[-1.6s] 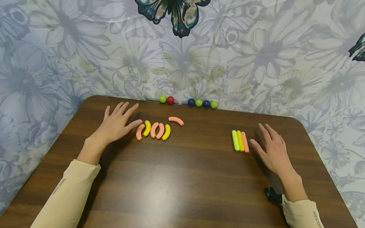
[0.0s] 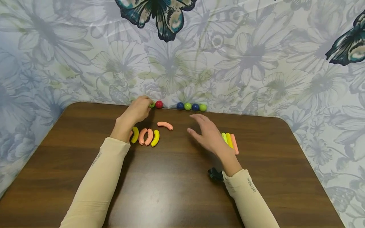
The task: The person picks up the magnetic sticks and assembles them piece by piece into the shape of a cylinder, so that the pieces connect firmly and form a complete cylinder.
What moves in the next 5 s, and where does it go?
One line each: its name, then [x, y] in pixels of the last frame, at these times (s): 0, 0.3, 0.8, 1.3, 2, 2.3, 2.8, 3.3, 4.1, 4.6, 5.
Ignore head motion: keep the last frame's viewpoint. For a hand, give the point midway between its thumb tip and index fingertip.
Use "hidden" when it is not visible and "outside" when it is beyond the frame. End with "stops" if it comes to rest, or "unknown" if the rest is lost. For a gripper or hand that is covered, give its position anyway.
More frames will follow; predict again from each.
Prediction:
green ball: [152, 104] [153, 105] [151, 106] [151, 112] [173, 128] [177, 130] [178, 128] [180, 129] stops
pink curved stick: [165, 125] [165, 125] [166, 126] [180, 127] [188, 130] [188, 130] [189, 130] [191, 131] stops
yellow curved stick: [156, 138] [156, 138] [156, 138] [156, 138] [156, 138] [156, 138] [156, 138] [156, 138] [155, 140] [165, 138] [172, 136]
left hand: [148, 107] [149, 106] [149, 108] [149, 112] [170, 128] [174, 131] [174, 130] [176, 130] [153, 135] [160, 140] [166, 137]
right hand: [185, 123] [166, 122] [163, 127] [178, 129] [186, 132] [185, 132] [186, 132] [183, 131] [187, 130] stops

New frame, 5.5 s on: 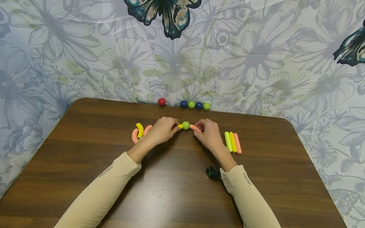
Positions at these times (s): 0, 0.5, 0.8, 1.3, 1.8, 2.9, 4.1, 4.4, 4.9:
green ball: [186, 126] [185, 126] [189, 123] [191, 125] [192, 126] [194, 127] stops
pink curved stick: [196, 129] [195, 130] [197, 130] [197, 135] [194, 139] [191, 141] stops
yellow curved stick: [179, 127] [177, 127] [179, 124] [180, 123] [181, 122] [184, 121] [185, 121] stops
red ball: [162, 102] [162, 102] [162, 102] [162, 102] [162, 102] hidden [174, 121] stops
left hand: [175, 128] [173, 128] [174, 126] [174, 126] [158, 112] [163, 107] [172, 124] stops

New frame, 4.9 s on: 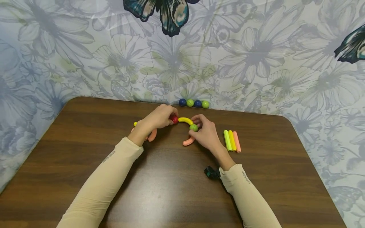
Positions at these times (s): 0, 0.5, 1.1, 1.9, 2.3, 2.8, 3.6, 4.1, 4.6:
green ball: [194, 128] [194, 129] [194, 133] hidden hidden hidden hidden [197, 134] [195, 136]
pink curved stick: [189, 141] [188, 143] [191, 144] [193, 145] [192, 145] [192, 145] [192, 147] [193, 146] [195, 149]
yellow curved stick: [186, 120] [188, 122] [190, 121] [193, 122] [192, 122] [192, 122] [190, 124] [190, 125] [187, 128]
red ball: [175, 120] [178, 122] [179, 121] [182, 121] [181, 122] [180, 122] [179, 123] [179, 123] [175, 128]
pink curved stick: [153, 134] [153, 134] [153, 134] [153, 134] [160, 131] [167, 127] [170, 131] [170, 132] [169, 141]
left hand: [171, 121] [173, 124] [175, 122] [155, 127] [155, 134] [162, 130] [169, 128] [174, 124] [173, 129]
right hand: [187, 125] [185, 124] [187, 123] [190, 123] [189, 124] [189, 124] [186, 125] [194, 113] [199, 102]

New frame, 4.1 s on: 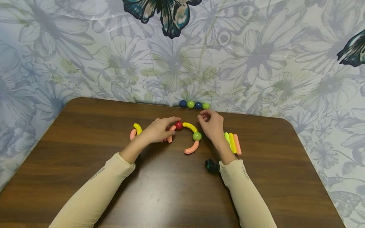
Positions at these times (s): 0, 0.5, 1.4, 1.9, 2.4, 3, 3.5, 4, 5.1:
green ball: [197, 136] [196, 138] [188, 133] [184, 127] [182, 125] [184, 126] [187, 129] [188, 130] [196, 140]
pink curved stick: [193, 148] [195, 151] [191, 146] [192, 136] [192, 133] [193, 131] [191, 135] [193, 136] [192, 153]
yellow curved stick: [190, 127] [187, 130] [177, 128] [173, 125] [172, 125] [173, 127] [176, 129] [178, 129] [185, 133]
red ball: [179, 125] [175, 130] hidden hidden hidden [168, 140] [169, 140] [170, 141] [174, 134]
pink curved stick: [171, 134] [169, 143] [164, 146] [168, 146] [171, 147] [175, 149] [173, 151] [175, 151] [170, 148]
green ball: [206, 106] [205, 106] [205, 110] [202, 122] [200, 141] [196, 143] [187, 150] [189, 152] [179, 155]
left hand: [174, 126] [173, 131] [164, 131] [161, 130] [162, 132] [164, 132] [165, 133] [168, 134] [173, 137]
right hand: [195, 115] [200, 104] [199, 108] [196, 120] [194, 140] [190, 143] [182, 150] [177, 156] [188, 137]

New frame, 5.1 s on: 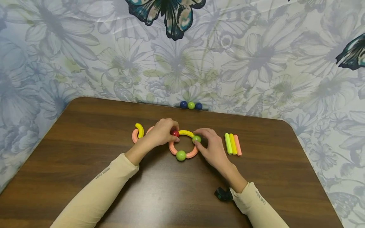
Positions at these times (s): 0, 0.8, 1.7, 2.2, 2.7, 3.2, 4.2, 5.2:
pink straight stick: [238, 145] [238, 145] [238, 145] [238, 145] [238, 145] [237, 145] [222, 125] [198, 129]
right hand: [190, 137] [189, 139] [190, 140] [189, 139] [206, 135] [235, 142] [217, 125] [193, 129]

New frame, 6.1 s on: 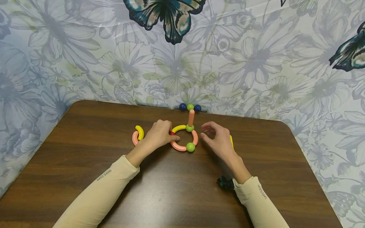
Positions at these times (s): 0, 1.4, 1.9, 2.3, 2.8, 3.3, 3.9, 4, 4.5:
green ball: [190, 128] [184, 129] [183, 129] [182, 129] [182, 129] [178, 131] stops
pink curved stick: [196, 137] [193, 136] [193, 135] [192, 134] [191, 134] stops
yellow curved stick: [179, 128] [175, 132] [175, 132] [174, 131] [174, 132] [172, 143] [172, 143] stops
red ball: [172, 134] [172, 145] [171, 146] [171, 145] [172, 145] [176, 151] [179, 152] [180, 152] [183, 154]
pink curved stick: [178, 148] [183, 152] [183, 151] [182, 152] [182, 151] [189, 152] [192, 152] [192, 152] [195, 151]
green ball: [190, 147] [195, 147] [194, 146] [194, 145] [194, 145] [196, 142] [196, 141] stops
pink straight stick: [191, 118] [184, 120] [183, 119] [183, 119] [182, 119] [178, 122] stops
yellow straight stick: [232, 141] [233, 139] [221, 132] [203, 133] [199, 139] [200, 135] [203, 133] [203, 132] [209, 131]
left hand: [171, 137] [168, 134] [169, 135] [168, 134] [168, 134] [168, 139] [175, 130] stops
right hand: [197, 130] [228, 139] [215, 129] [198, 129] [191, 136] [192, 139] [193, 138] stops

